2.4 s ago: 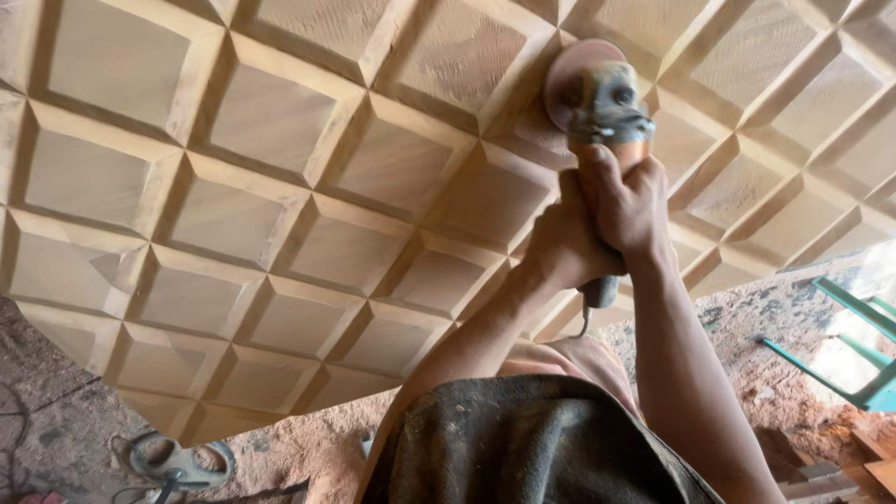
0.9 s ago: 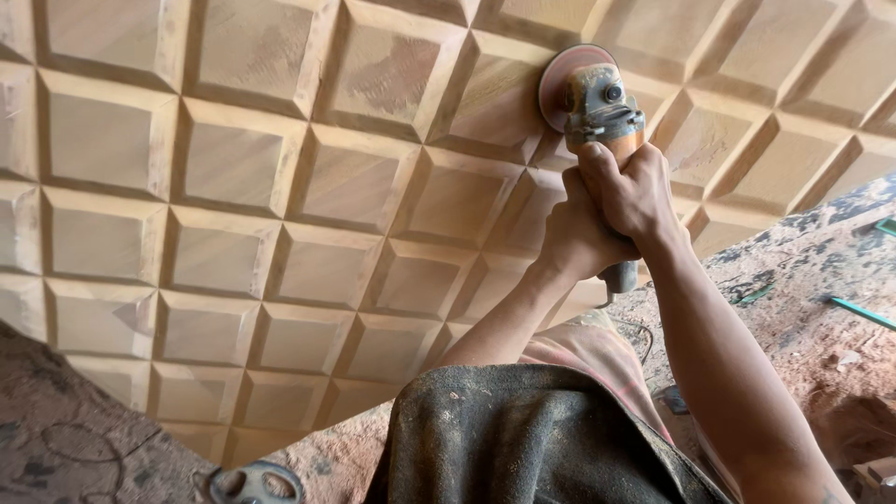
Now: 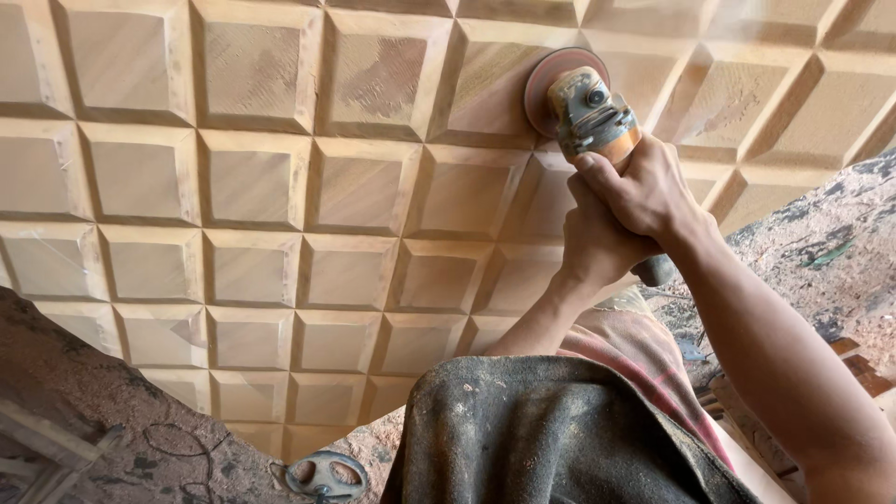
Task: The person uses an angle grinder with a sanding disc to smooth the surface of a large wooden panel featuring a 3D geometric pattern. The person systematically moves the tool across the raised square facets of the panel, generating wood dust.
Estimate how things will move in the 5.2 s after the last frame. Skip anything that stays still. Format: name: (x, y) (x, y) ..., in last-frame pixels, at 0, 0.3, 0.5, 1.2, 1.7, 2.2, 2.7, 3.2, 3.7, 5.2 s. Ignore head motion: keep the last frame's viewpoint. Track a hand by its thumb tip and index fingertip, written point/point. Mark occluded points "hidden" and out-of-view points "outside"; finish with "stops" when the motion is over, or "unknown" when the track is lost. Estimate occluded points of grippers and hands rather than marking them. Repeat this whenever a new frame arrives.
orange corded angle grinder with sanding disc: (602, 137) (587, 144) (607, 122) (581, 129) (597, 139) (473, 151) (521, 120) (548, 113) (544, 109) (492, 166)
left hand: (677, 231)/(616, 171) (675, 236)/(616, 175) (668, 211)/(611, 150) (627, 230)/(577, 174) (639, 244)/(582, 183) (572, 222)/(495, 172) (592, 221)/(517, 160) (605, 223)/(535, 154) (609, 229)/(543, 164) (585, 242)/(515, 189)
right hand: (585, 162)/(593, 156) (576, 172)/(585, 155) (590, 136)/(592, 141) (565, 147)/(561, 152) (583, 149)/(577, 185) (452, 177)/(470, 164) (504, 133)/(520, 164) (520, 118)/(531, 155) (530, 118)/(542, 164) (478, 193)/(500, 185)

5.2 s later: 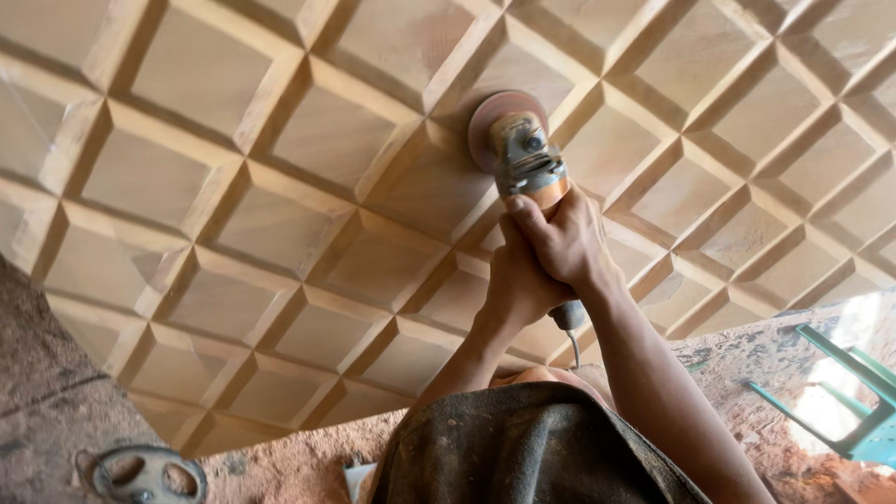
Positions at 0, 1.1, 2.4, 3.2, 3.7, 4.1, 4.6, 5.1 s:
orange corded angle grinder with sanding disc: (535, 185) (564, 151) (503, 163) (442, 81) (525, 111) (562, 137) (571, 121) (612, 150)
left hand: (594, 275)/(539, 214) (595, 264)/(546, 192) (556, 239)/(519, 163) (494, 163)/(464, 103) (551, 198)/(532, 135) (569, 238)/(536, 150) (598, 222)/(533, 125) (635, 256)/(602, 207)
right hand: (523, 201)/(533, 204) (549, 161)/(545, 179) (593, 263)/(602, 275) (636, 398)/(641, 404) (640, 269)/(641, 270) (560, 155)/(543, 162) (568, 110)/(558, 152) (610, 145)/(595, 168)

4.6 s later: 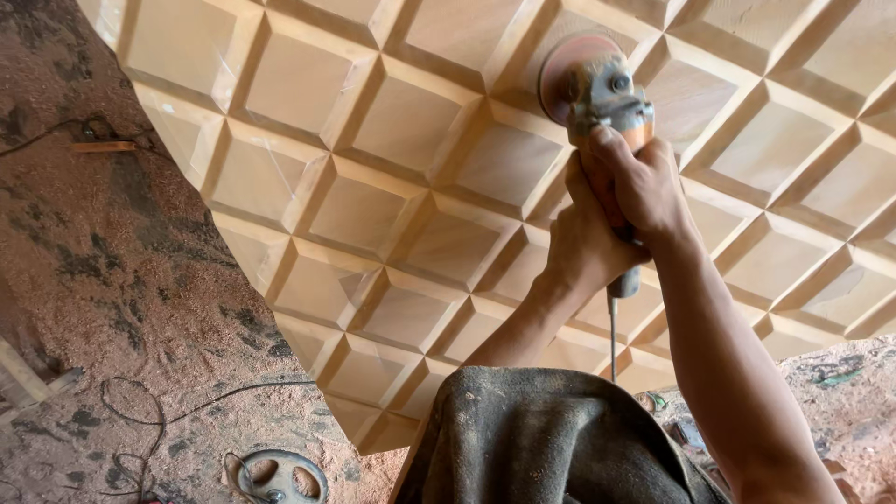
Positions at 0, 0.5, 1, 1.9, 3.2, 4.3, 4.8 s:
orange corded angle grinder with sanding disc: (612, 137) (669, 157) (653, 135) (730, 171) (716, 189) (699, 209) (703, 212)
left hand: (660, 241)/(571, 145) (713, 273)/(668, 218) (698, 260)/(642, 168) (736, 290)/(675, 186) (747, 309)/(684, 222) (764, 320)/(714, 234) (778, 319)/(697, 221)
right hand: (604, 129)/(600, 174) (663, 156)/(650, 180) (652, 126)/(634, 151) (730, 155)/(701, 181) (704, 187)/(687, 210) (696, 214)/(684, 215) (694, 228)/(688, 223)

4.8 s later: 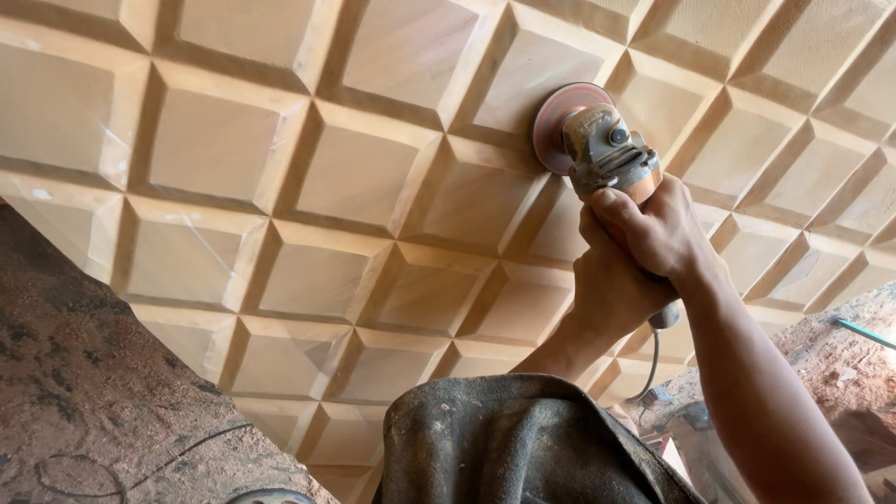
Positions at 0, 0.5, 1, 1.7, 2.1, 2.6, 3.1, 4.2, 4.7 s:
orange corded angle grinder with sanding disc: (619, 176) (617, 155) (600, 136) (570, 88) (642, 60) (671, 59) (666, 60) (690, 88) (698, 78)
left hand: (701, 270)/(616, 186) (686, 277)/(612, 191) (665, 247)/(601, 174) (655, 197)/(615, 139) (674, 189)/(609, 116) (693, 178)/(639, 103) (718, 194)/(646, 123) (750, 215)/(691, 156) (751, 208)/(677, 134)
right hand: (612, 192)/(609, 189) (613, 165)/(609, 188) (594, 139)/(591, 170) (554, 92)/(561, 129) (628, 43)/(603, 78) (664, 33)/(632, 67) (658, 44)/(631, 77) (681, 86)/(661, 114) (686, 72)/(658, 96)

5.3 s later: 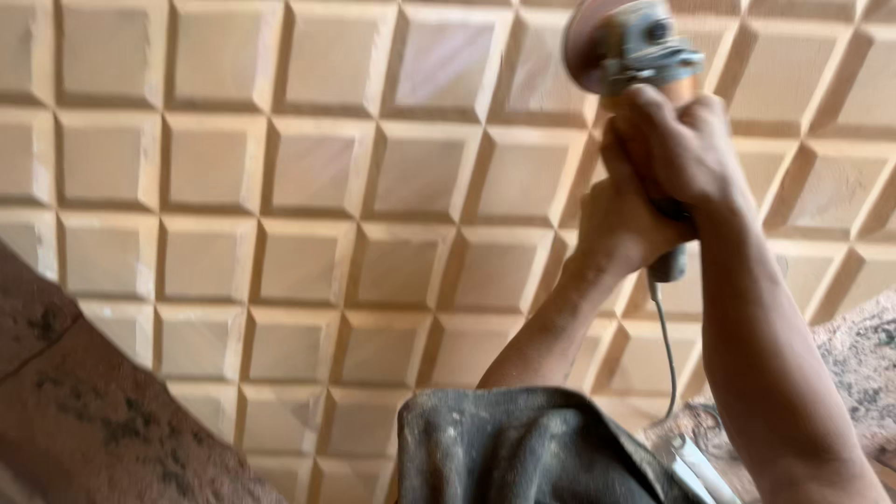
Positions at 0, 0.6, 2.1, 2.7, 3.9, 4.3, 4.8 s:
orange corded angle grinder with sanding disc: (650, 90) (617, 214) (411, 162) (498, 199) (488, 194) (463, 184) (471, 187)
left hand: (704, 223)/(619, 133) (632, 323)/(578, 239) (501, 210)/(429, 192) (595, 270)/(520, 224) (584, 273)/(515, 221) (556, 263)/(491, 216) (563, 264)/(501, 219)
right hand: (638, 102)/(624, 131) (580, 269)/(590, 230) (409, 196)/(423, 167) (483, 235)/(497, 222) (478, 225)/(502, 203) (453, 214)/(482, 191) (459, 219)/(485, 193)

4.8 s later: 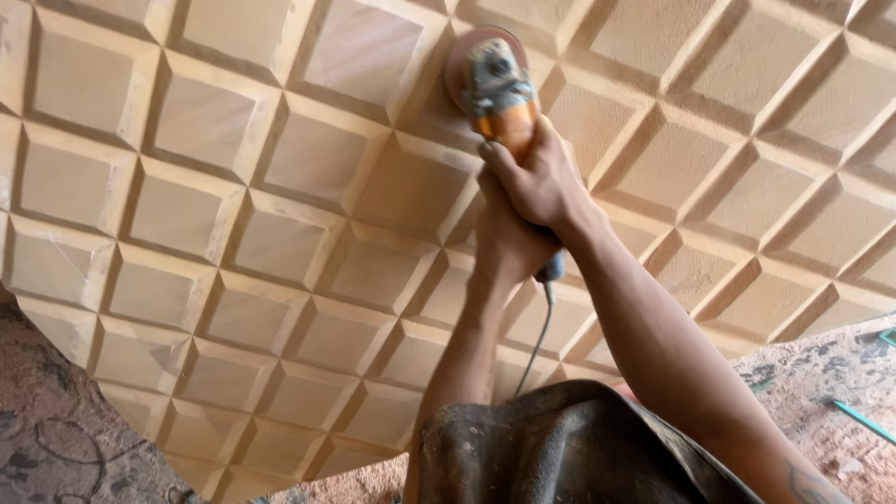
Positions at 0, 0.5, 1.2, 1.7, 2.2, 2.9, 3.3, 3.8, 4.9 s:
orange corded angle grinder with sanding disc: (507, 120) (501, 166) (529, 141) (515, 147) (559, 151) (603, 156) (532, 156) (554, 156) (575, 162)
left hand: (576, 220)/(524, 163) (586, 248)/(534, 200) (602, 226)/(547, 178) (582, 241)/(538, 193) (623, 239)/(580, 189) (647, 239)/(616, 194) (609, 235)/(572, 187) (613, 238)/(574, 189) (630, 251)/(583, 203)
right hand: (489, 149)/(516, 132) (494, 196)/(516, 159) (515, 168)/(529, 147) (498, 174)/(516, 150) (538, 182)/(557, 160) (581, 170)/(595, 167) (516, 179)/(539, 156) (536, 176)/(557, 161) (556, 187)/(567, 165)

